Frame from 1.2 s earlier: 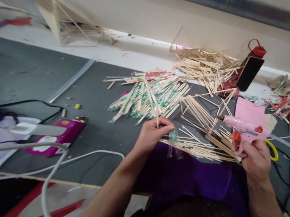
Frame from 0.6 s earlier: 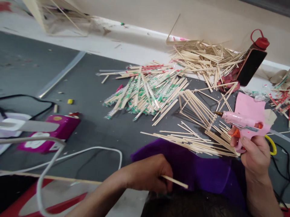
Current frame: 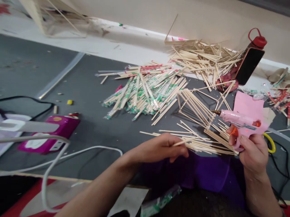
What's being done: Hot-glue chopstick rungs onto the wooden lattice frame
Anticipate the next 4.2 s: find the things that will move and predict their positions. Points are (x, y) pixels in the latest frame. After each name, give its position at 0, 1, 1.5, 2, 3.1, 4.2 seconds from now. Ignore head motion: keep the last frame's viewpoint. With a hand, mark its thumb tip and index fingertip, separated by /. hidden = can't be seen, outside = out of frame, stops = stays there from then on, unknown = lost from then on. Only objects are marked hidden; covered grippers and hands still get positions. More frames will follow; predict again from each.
pink hot glue gun: (242, 122) (253, 121) (286, 114) hidden (274, 125) (263, 122)
single wooden chopstick: (174, 145) (168, 174) (255, 142) (241, 134) (228, 122) (229, 125)
left hand: (187, 154)/(186, 161) (178, 182)/(180, 189) (264, 149)/(265, 164) (252, 139)/(250, 147) (235, 120)/(231, 122) (234, 122)/(232, 121)
right hand: (240, 137)/(236, 133) (247, 134)/(244, 130) (277, 121)/(269, 121) unknown

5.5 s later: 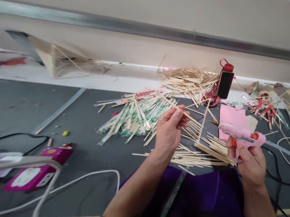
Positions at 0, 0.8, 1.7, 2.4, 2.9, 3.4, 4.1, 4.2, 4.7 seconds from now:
pink hot glue gun: (240, 134) (231, 137) (230, 136) (234, 140) (232, 138) (232, 140) (243, 133) (255, 124) (256, 118)
single wooden chopstick: (183, 112) (178, 109) (177, 110) (179, 111) (180, 112) (180, 112) (170, 108) (170, 108) (180, 112)
left hand: (184, 109)/(184, 108) (180, 108)/(180, 106) (178, 107)/(179, 106) (179, 107)/(179, 107) (181, 109)/(181, 109) (182, 109)/(182, 109) (171, 104)/(171, 104) (173, 104)/(172, 104) (184, 110)/(181, 109)
right hand: (239, 146)/(233, 145) (227, 150)/(224, 156) (227, 149)/(224, 159) (230, 152)/(227, 158) (230, 152)/(226, 157) (230, 152)/(226, 156) (240, 142)/(235, 141) (257, 135)/(247, 132) (257, 121)/(247, 123)

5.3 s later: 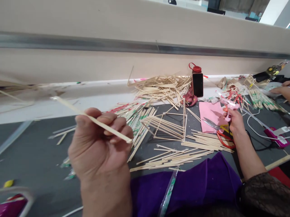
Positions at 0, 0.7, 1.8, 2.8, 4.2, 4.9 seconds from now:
pink hot glue gun: (229, 105) (220, 109) (213, 108) (209, 108) stops
single wooden chopstick: (93, 119) (157, 120) (163, 118) (168, 120) (163, 119) (162, 117)
wooden lattice frame: (167, 125) (167, 125) (167, 125) (167, 125) (161, 122) (159, 121)
left hand: (85, 116)/(90, 116) (154, 117)/(156, 114) (164, 116)/(164, 115) (174, 122)/(176, 122) (149, 133)/(142, 121) (151, 126)/(142, 118)
right hand: (226, 108)/(226, 108) (221, 113)/(219, 113) (215, 107)/(214, 108) (181, 129)/(178, 130) (171, 120)/(171, 124) (174, 120)/(170, 125)

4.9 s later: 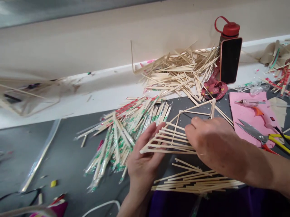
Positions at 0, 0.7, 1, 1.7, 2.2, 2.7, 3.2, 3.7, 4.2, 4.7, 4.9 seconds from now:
right hand: (202, 136)/(196, 143) (200, 137)/(193, 143) (201, 137)/(194, 143) (196, 137)/(193, 142) (194, 137)/(192, 142) (194, 138)/(192, 140) (192, 137)/(192, 141) (196, 136)/(193, 140) (194, 138)/(193, 140) (196, 135)/(194, 139) (196, 135)/(193, 139)

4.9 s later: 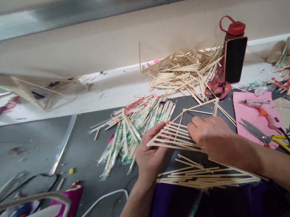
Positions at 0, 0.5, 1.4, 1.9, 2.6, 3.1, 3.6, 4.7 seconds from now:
single wooden chopstick: (186, 127) (191, 127) stops
wooden lattice frame: (182, 132) (189, 132) (192, 134) (191, 134) stops
left hand: (172, 134)/(164, 124) (175, 133)/(167, 123) (174, 134)/(169, 123) (175, 134)/(170, 123) (174, 133)/(169, 123) (175, 133)/(173, 130) (174, 133)/(174, 132) (174, 132)/(169, 124)
right hand: (198, 133)/(196, 136) (222, 118)/(218, 126) (218, 138)/(213, 134) (216, 140)/(211, 135) (216, 138)/(211, 140) (216, 139)/(211, 140) (216, 138)/(212, 142) (216, 138)/(211, 143)

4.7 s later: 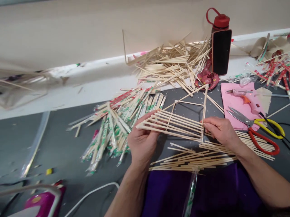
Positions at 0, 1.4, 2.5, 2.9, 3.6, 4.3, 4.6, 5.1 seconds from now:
left hand: (163, 120)/(158, 112) (164, 121)/(159, 113) (163, 120)/(158, 114) (164, 120)/(159, 115) (165, 120)/(162, 119) (165, 121)/(161, 118) (165, 120)/(159, 116) (165, 123)/(156, 113)

